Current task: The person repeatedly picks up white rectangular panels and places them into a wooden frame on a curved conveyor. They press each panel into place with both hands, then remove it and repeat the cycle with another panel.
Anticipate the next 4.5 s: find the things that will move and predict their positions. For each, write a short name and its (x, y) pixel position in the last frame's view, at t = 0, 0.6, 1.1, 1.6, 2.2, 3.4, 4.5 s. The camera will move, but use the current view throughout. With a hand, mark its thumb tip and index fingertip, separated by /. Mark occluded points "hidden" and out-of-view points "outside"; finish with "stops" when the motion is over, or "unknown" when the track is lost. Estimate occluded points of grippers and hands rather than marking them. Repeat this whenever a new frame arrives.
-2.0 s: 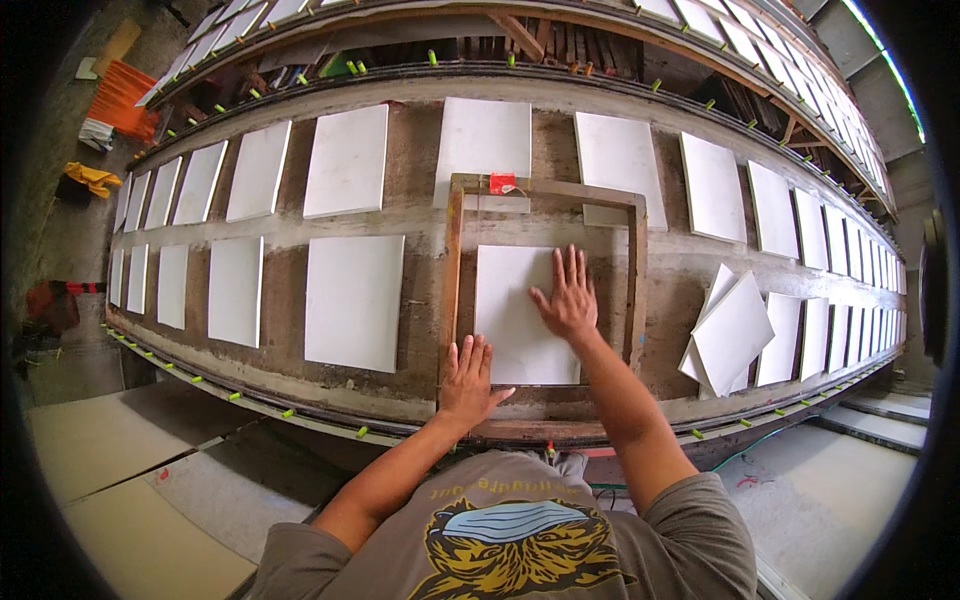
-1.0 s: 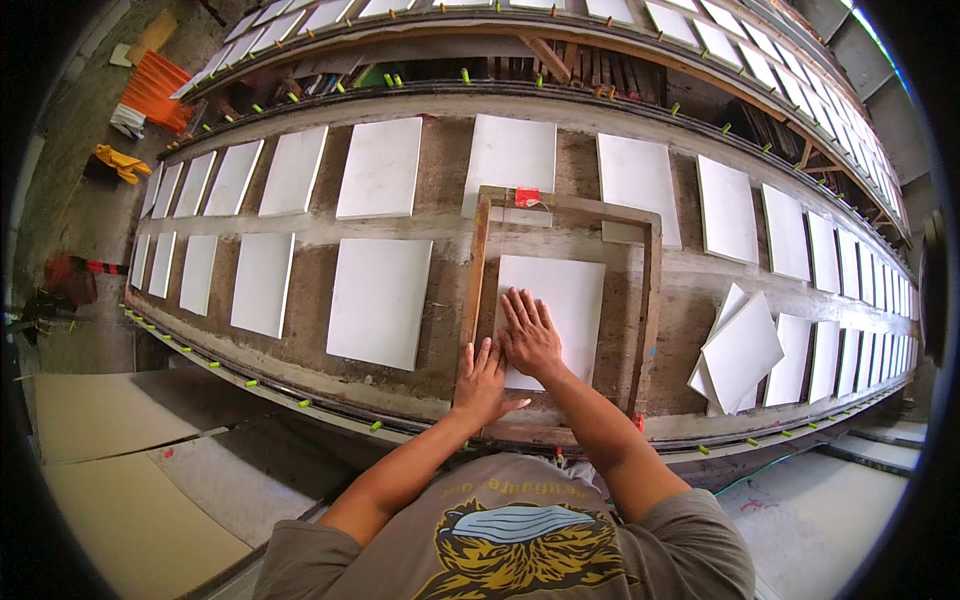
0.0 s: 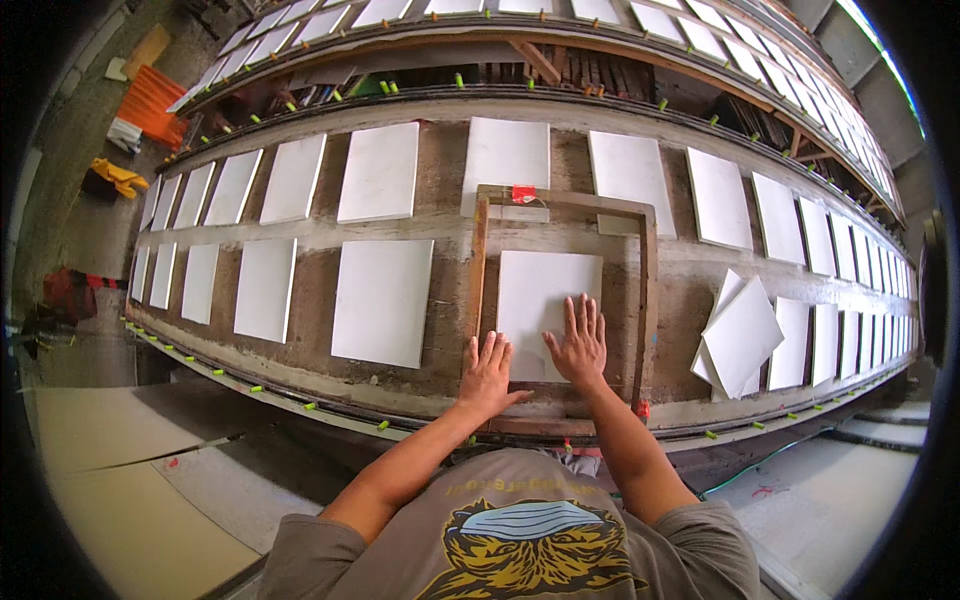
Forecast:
wooden frame with red tape: (562, 310) (562, 310) (562, 310) (561, 310) (559, 308) (608, 307) (662, 314)
fanned stack of white panels: (734, 336) (734, 336) (734, 336) (734, 336) (734, 336) (733, 331) (790, 328)
white rectangular panel: (742, 336) (742, 336) (742, 336) (742, 336) (742, 336) (741, 332) (798, 326)
left hand: (527, 393)/(508, 342) (525, 391)/(506, 340) (530, 382)/(512, 335) (488, 358)/(452, 338) (479, 355)/(458, 363) (520, 355)/(512, 360) (579, 374)/(572, 374)
right hand: (547, 333)/(571, 297) (551, 299)/(574, 266) (556, 361)/(572, 325) (640, 353)/(666, 330) (633, 356)/(658, 324) (721, 354)/(746, 370) (784, 349)/(782, 344)

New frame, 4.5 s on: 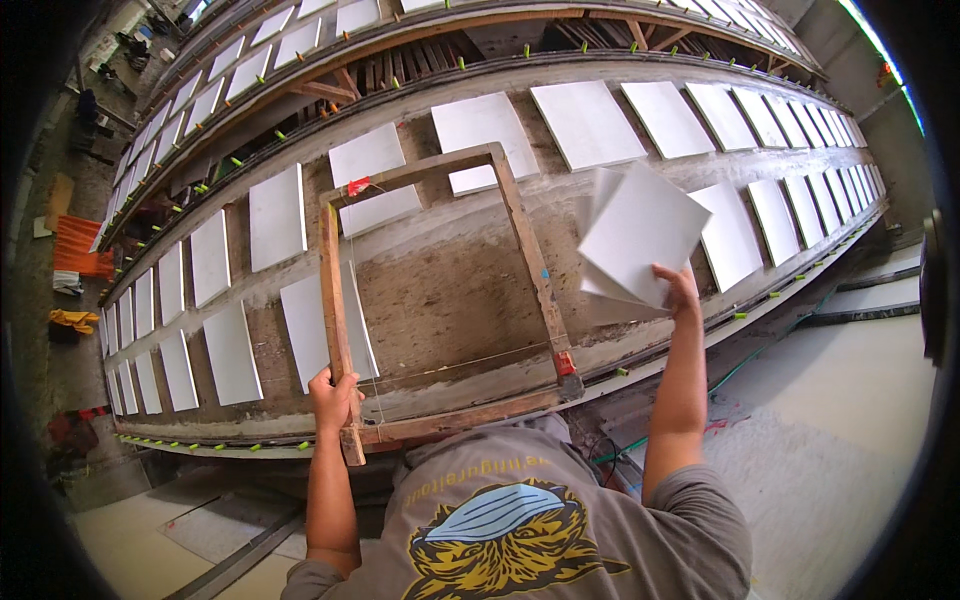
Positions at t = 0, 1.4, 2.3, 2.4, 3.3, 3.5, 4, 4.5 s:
wooden frame with red tape: (444, 288) (474, 291) (490, 280) stops
fanned stack of white panels: (636, 240) (590, 127) stops
white rectangular panel: (645, 234) (605, 124) stops
left hand: (353, 373)/(351, 375) (407, 372)/(401, 375) (433, 358)/(429, 365) (433, 356)/(428, 364) (431, 348)/(423, 362) (433, 351)/(422, 361) (433, 351)/(419, 364) (423, 333)/(402, 328)
right hand: (654, 265)/(656, 258) (563, 229)/(573, 224) (575, 264)/(582, 242) (575, 263)/(581, 241) (568, 257)/(572, 235) (567, 256)/(572, 233) (573, 265)/(584, 240) (574, 267)/(585, 242)

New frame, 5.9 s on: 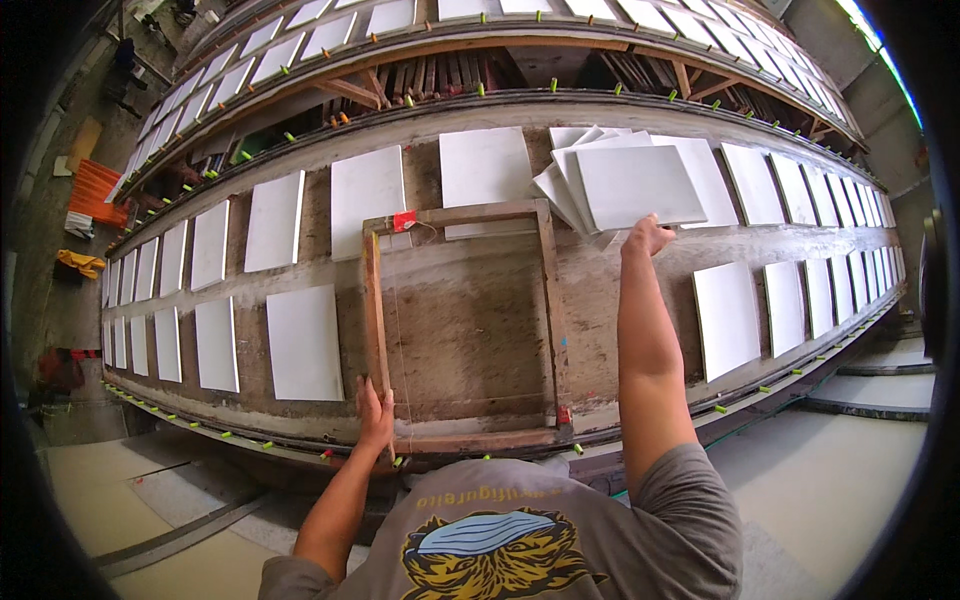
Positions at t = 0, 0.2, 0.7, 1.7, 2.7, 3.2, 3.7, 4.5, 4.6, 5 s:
white rectangular panel: (639, 186) (633, 194) (459, 327) (453, 334) (464, 325) (458, 332) stops
left hand: (390, 395)/(368, 375) (394, 395)/(372, 374) (403, 383)/(381, 362) (405, 380)/(383, 359) (404, 383)/(384, 363) stops
right hand: (652, 215)/(664, 226) (654, 228)/(668, 217) (511, 309)/(518, 286) (502, 315)/(511, 291) (511, 314)/(521, 288) (505, 318)/(513, 295) (502, 320)/(513, 295) (478, 320)/(499, 292) (454, 322)/(472, 282) (419, 333)/(420, 273)

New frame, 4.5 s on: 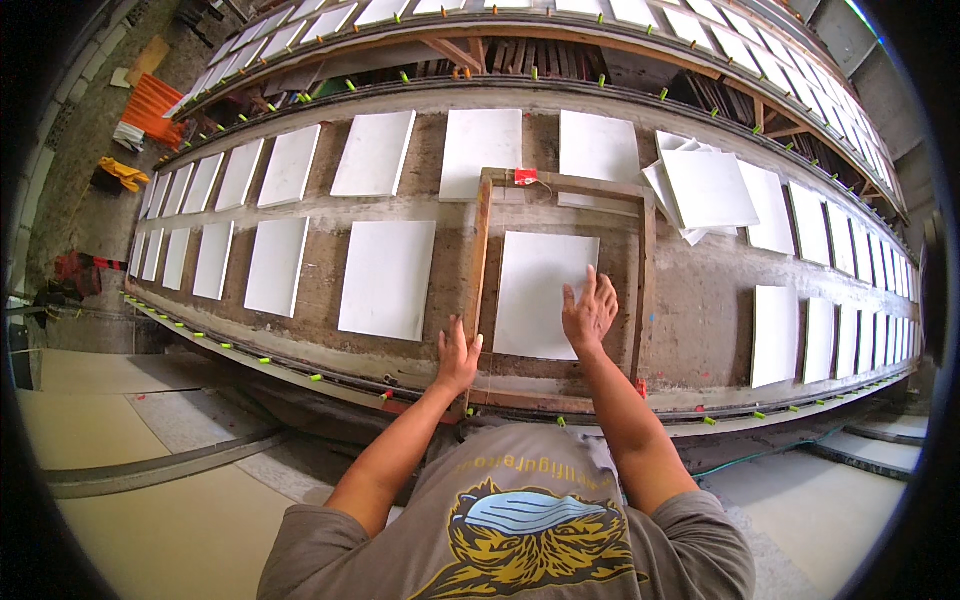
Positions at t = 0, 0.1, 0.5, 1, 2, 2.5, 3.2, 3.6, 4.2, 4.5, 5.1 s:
left hand: (480, 339)/(458, 316) (481, 339)/(459, 316) (481, 343)/(461, 319) (480, 344)/(460, 322) (479, 349)/(459, 324) (537, 377)/(530, 343) (540, 382)/(532, 343) (540, 386)/(533, 348) (538, 382)/(533, 343) stops
right hand: (568, 289)/(592, 266) (546, 285)/(571, 251) (508, 290)/(520, 233) (506, 292)/(518, 234) (514, 321)/(521, 276) (528, 290)/(531, 250) (520, 275)/(525, 241) (516, 274)/(533, 236) (518, 291)/(527, 251) (517, 299)/(524, 262) (518, 307)/(521, 270)

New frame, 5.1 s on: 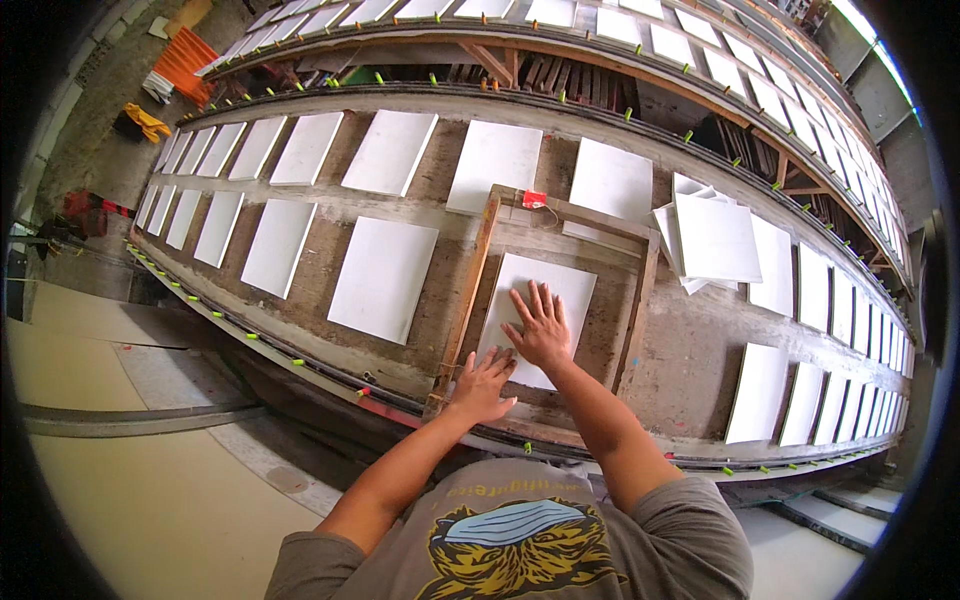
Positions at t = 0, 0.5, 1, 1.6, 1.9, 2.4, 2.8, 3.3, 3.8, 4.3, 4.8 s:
wooden frame with red tape: (546, 318) (546, 318) (546, 318) (546, 318) (546, 318) (546, 318) (547, 317) (549, 316) (564, 301) (641, 327) (665, 345)
fanned stack of white panels: (713, 237) (713, 237) (713, 237) (705, 233) (714, 215) (723, 213) stops
left hand: (514, 399)/(513, 362) (511, 397)/(512, 361) (513, 386)/(513, 361) (509, 372)/(492, 369) (514, 368)/(494, 367) (512, 369)/(495, 364) (453, 330)/(432, 325) (454, 321)/(445, 328) (462, 317)/(453, 325) (544, 341)/(530, 350) (582, 362)/(566, 368)
right hand: (506, 327)/(515, 291) (542, 302)/(571, 267) (568, 358)/(593, 329) (682, 258)/(679, 280) (707, 239)/(699, 251) (735, 250)/(740, 260) (618, 354)/(636, 340) (615, 360)/(645, 333) (643, 346)/(669, 314) (702, 368)/(724, 340) (717, 382)/(738, 356)

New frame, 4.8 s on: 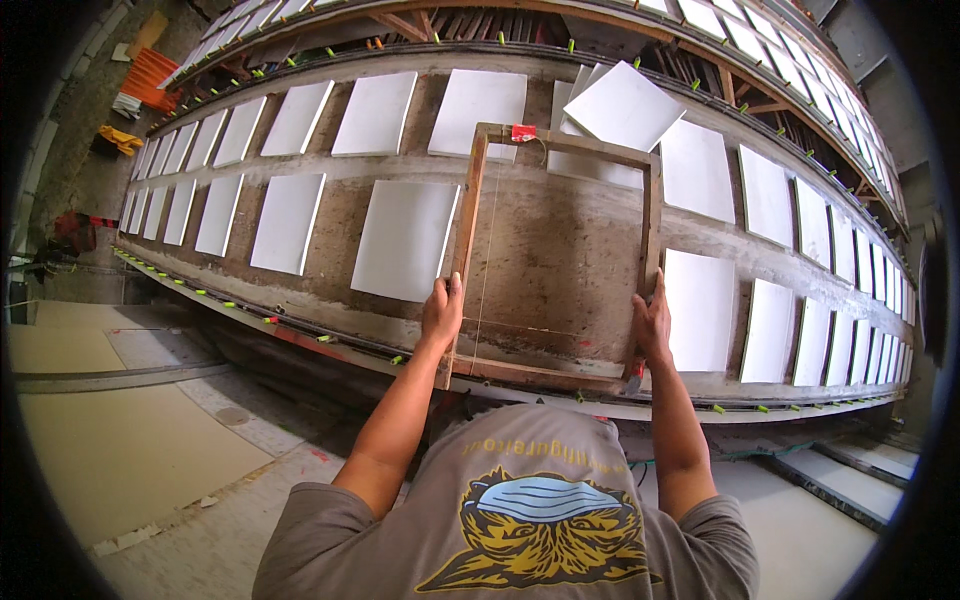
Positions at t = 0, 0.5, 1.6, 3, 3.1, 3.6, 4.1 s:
wooden frame with red tape: (557, 255) (516, 238) (565, 256) (539, 244) (544, 243) (547, 246) (563, 256)
fanned stack of white panels: (621, 109) (621, 109) (621, 109) (619, 110) (622, 111) (623, 99) (700, 142)
left hand: (457, 275)/(452, 287) (411, 254)/(409, 268) (464, 277)/(459, 287) (447, 283)/(441, 297) (450, 284)/(443, 297) (451, 290)/(444, 299) (472, 284)/(461, 299)
right hand: (638, 299)/(662, 268) (602, 279)/(627, 247) (643, 303)/(668, 275) (634, 166)/(638, 177) (630, 160)/(631, 175) (647, 144)/(651, 161) (712, 190)/(710, 197)

